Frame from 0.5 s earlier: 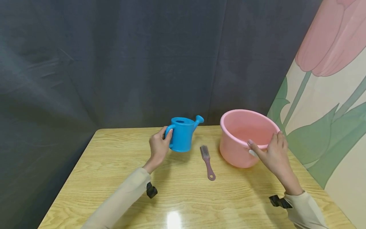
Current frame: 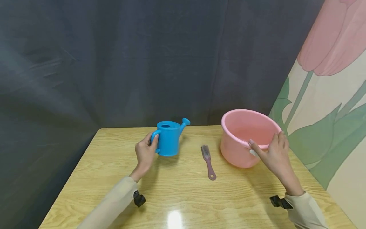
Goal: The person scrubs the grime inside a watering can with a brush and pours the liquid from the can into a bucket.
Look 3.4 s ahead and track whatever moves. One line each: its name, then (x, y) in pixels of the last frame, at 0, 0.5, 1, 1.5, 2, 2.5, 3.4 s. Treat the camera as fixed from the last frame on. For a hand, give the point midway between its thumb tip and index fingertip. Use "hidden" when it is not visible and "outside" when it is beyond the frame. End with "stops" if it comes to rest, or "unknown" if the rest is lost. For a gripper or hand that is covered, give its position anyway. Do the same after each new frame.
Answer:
blue watering can: (168, 139) (154, 140) (142, 144) (135, 147) (134, 148) (134, 150) (133, 152)
left hand: (162, 135) (147, 137) (135, 141) (127, 144) (129, 147) (131, 152) (131, 161)

